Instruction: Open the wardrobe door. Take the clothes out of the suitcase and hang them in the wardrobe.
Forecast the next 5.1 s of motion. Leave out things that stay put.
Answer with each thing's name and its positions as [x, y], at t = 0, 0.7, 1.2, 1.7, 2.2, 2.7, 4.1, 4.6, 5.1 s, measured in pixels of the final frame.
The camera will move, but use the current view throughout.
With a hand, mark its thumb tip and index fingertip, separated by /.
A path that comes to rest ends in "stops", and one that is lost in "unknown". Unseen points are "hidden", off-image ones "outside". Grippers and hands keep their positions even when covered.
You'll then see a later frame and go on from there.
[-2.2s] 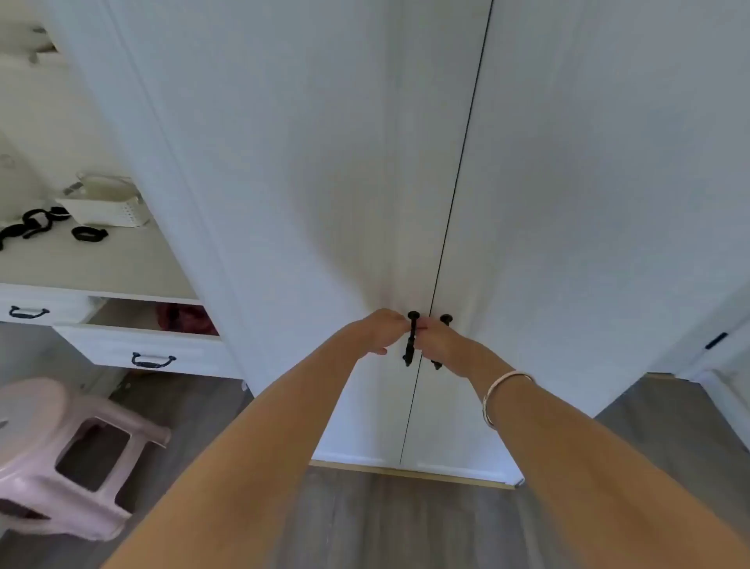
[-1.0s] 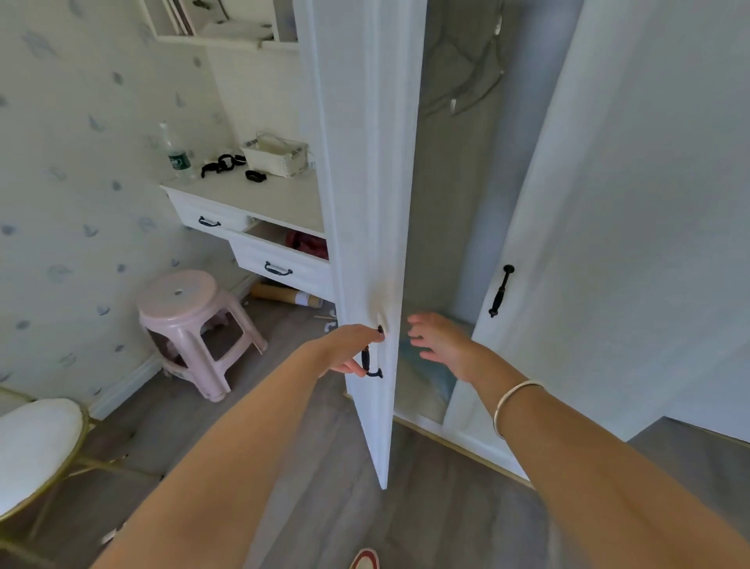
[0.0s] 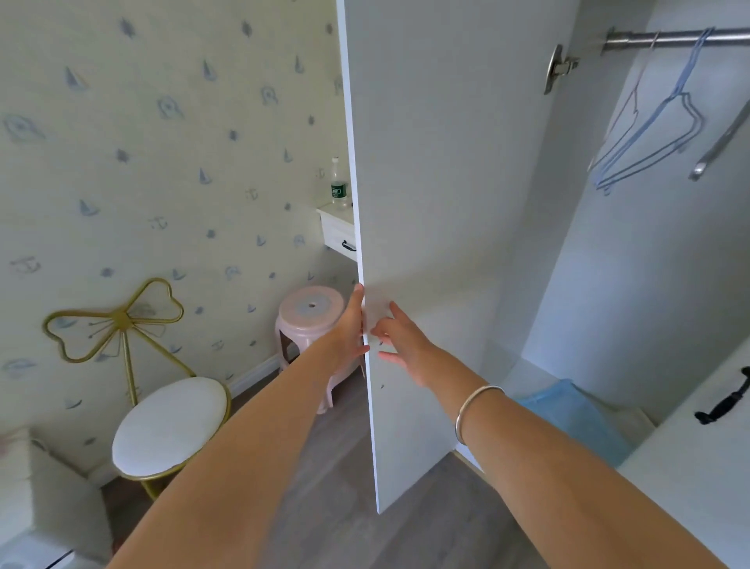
white wardrobe door: [697, 463] [697, 463] [697, 463] outside outside outside hidden outside hidden
left hand: [364, 288]/[391, 312] [489, 363]/[488, 372] [723, 380]/[719, 386] outside outside outside unknown
right hand: [375, 332]/[383, 299] [515, 362]/[505, 358] outside [745, 379]/[743, 380] outside outside unknown

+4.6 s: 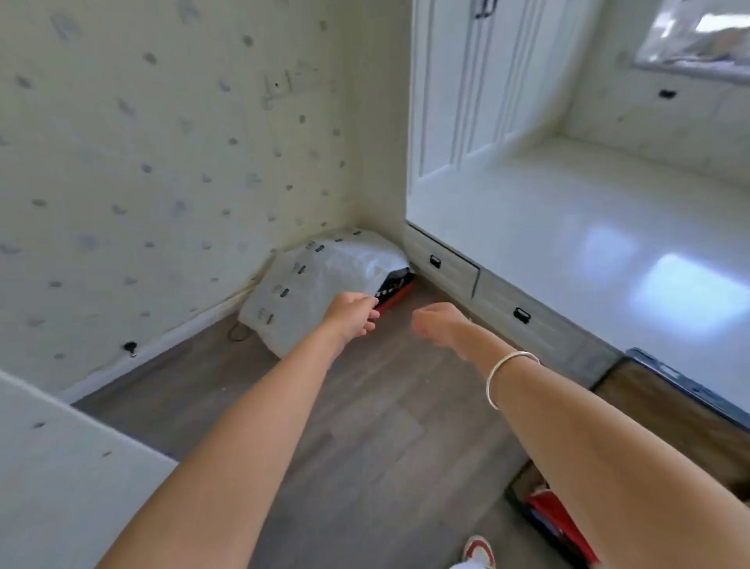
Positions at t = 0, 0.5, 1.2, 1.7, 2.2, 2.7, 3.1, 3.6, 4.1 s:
fluffy cream cardigan with pink trim: hidden [638, 499] [638, 499] [646, 502] [687, 501] outside outside outside outside
left hand: [372, 300]/[377, 303] [684, 355]/[683, 363] [674, 443]/[681, 451] [632, 496]/[624, 488] [727, 478]/[729, 472] outside outside outside outside
right hand: [415, 320]/[409, 324] outside [729, 504]/[726, 514] [658, 494]/[659, 505] [749, 488]/[747, 485] outside outside outside outside

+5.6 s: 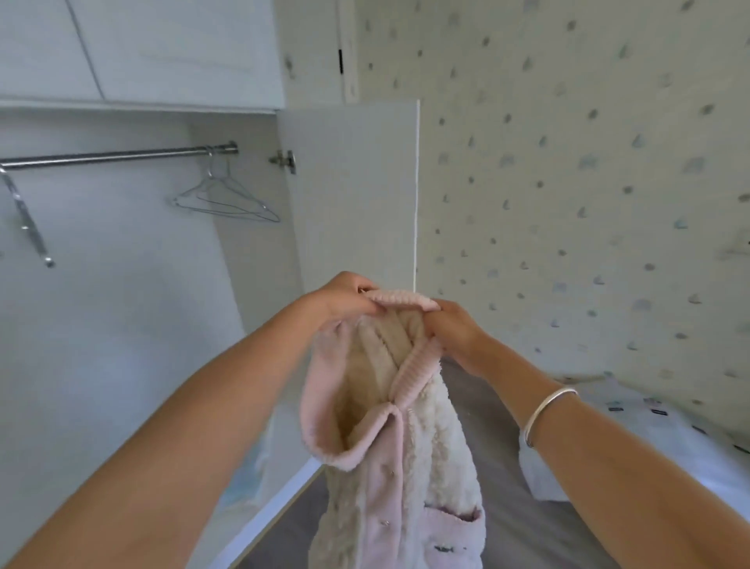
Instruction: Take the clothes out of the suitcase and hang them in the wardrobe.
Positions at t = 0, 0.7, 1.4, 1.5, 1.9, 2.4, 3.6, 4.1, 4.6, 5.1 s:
fluffy cream cardigan with pink trim: [398, 446] [208, 358] [143, 316] [149, 311] [157, 311] [115, 331] [107, 350] [108, 357] [140, 315] [166, 299]
silver metal hanger: [28, 223] [28, 223] [28, 223] [28, 223] [28, 223] [27, 221] [142, 244] [164, 264] [141, 263] [137, 242]
left hand: [381, 315]/[381, 305] [201, 282]/[212, 281] [137, 232]/[153, 232] [137, 227]/[154, 226] [115, 256]/[107, 271] [98, 278]/[92, 290] [25, 270]/[29, 279] [69, 269]/[68, 275] [114, 240]/[107, 240] [143, 266]/[142, 259]
right hand: [427, 324]/[411, 329] [211, 276]/[194, 277] [144, 246]/[136, 252] [149, 240]/[146, 247] [70, 222]/[66, 221] [14, 237]/[15, 239] [163, 235]/[190, 239] [176, 252]/[203, 253] [139, 258]/[159, 266] [144, 255]/[141, 254]

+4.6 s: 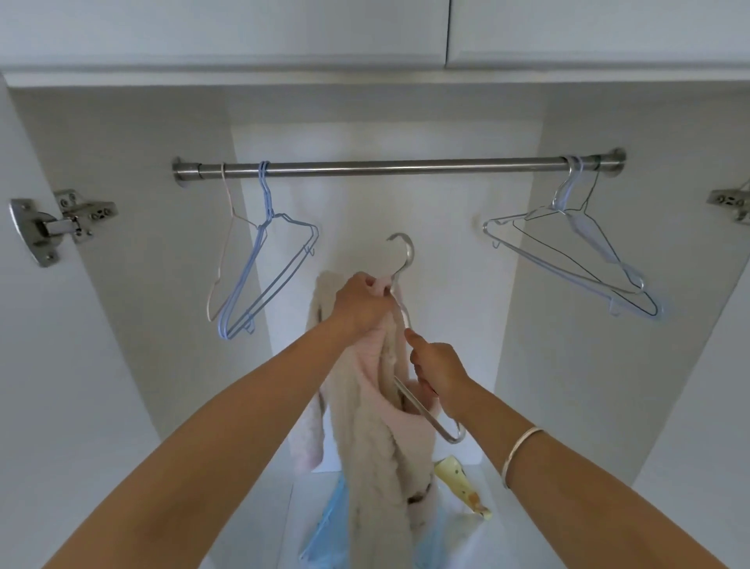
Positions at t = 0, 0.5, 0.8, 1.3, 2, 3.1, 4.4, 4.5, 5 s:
fluffy cream cardigan with pink trim: [373, 422] [413, 419] [408, 423] [396, 430] [362, 432] [403, 378] [518, 333] [525, 332] [530, 369]
silver metal hanger: [408, 340] [417, 303] [424, 296] [421, 299] [400, 308] [432, 240] [519, 191] [538, 189] [538, 195]
left hand: [391, 294]/[383, 291] [407, 349]/[411, 332] [383, 390]/[388, 376] [349, 370]/[355, 357] [367, 284]/[371, 299] [401, 287]/[394, 300] [549, 235]/[553, 243] [560, 240]/[569, 245] [621, 262]/[634, 262]
right hand: [408, 332]/[426, 362] [417, 327]/[411, 330] [421, 308]/[414, 308] [392, 308]/[395, 309] [351, 301]/[333, 316] [413, 238]/[408, 259] [556, 250]/[535, 247] [570, 254]/[547, 249] [653, 279]/[641, 281]

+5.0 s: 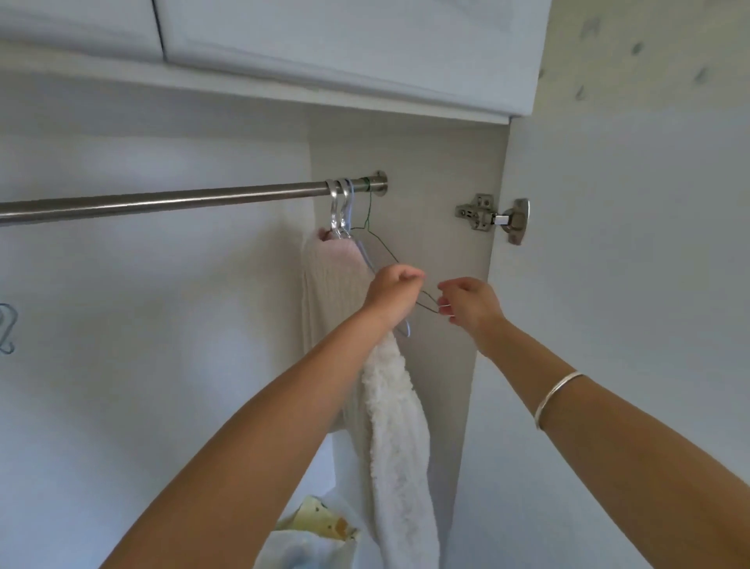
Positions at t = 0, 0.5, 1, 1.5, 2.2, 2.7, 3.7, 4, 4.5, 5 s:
left hand: [420, 280]/[428, 278] outside unknown
right hand: [444, 290]/[436, 292] outside unknown

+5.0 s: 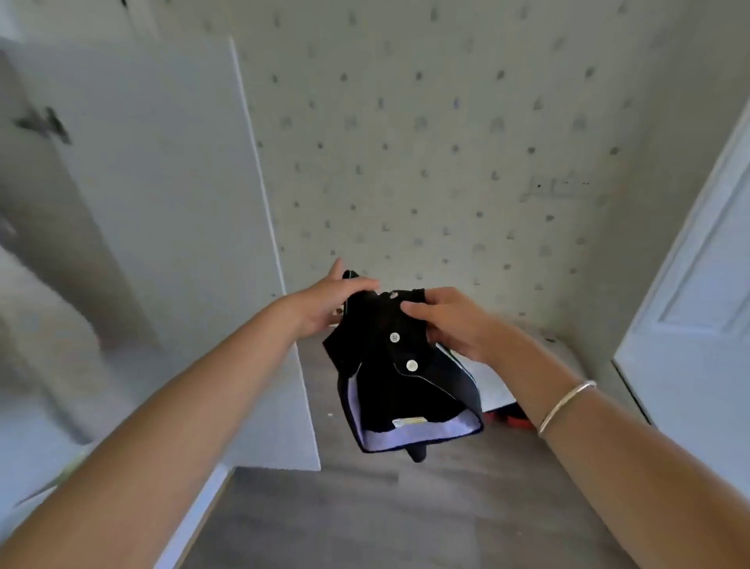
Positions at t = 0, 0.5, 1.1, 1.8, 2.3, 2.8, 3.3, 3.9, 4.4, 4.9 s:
black shirt with lavender collar: [396, 364] [112, 389] outside outside outside outside outside outside outside outside
left hand: [382, 285]/[356, 265] [55, 375]/[46, 346] outside outside outside outside outside outside outside outside
right hand: [404, 309]/[391, 310] [56, 284]/[57, 292] outside outside outside outside outside outside outside outside

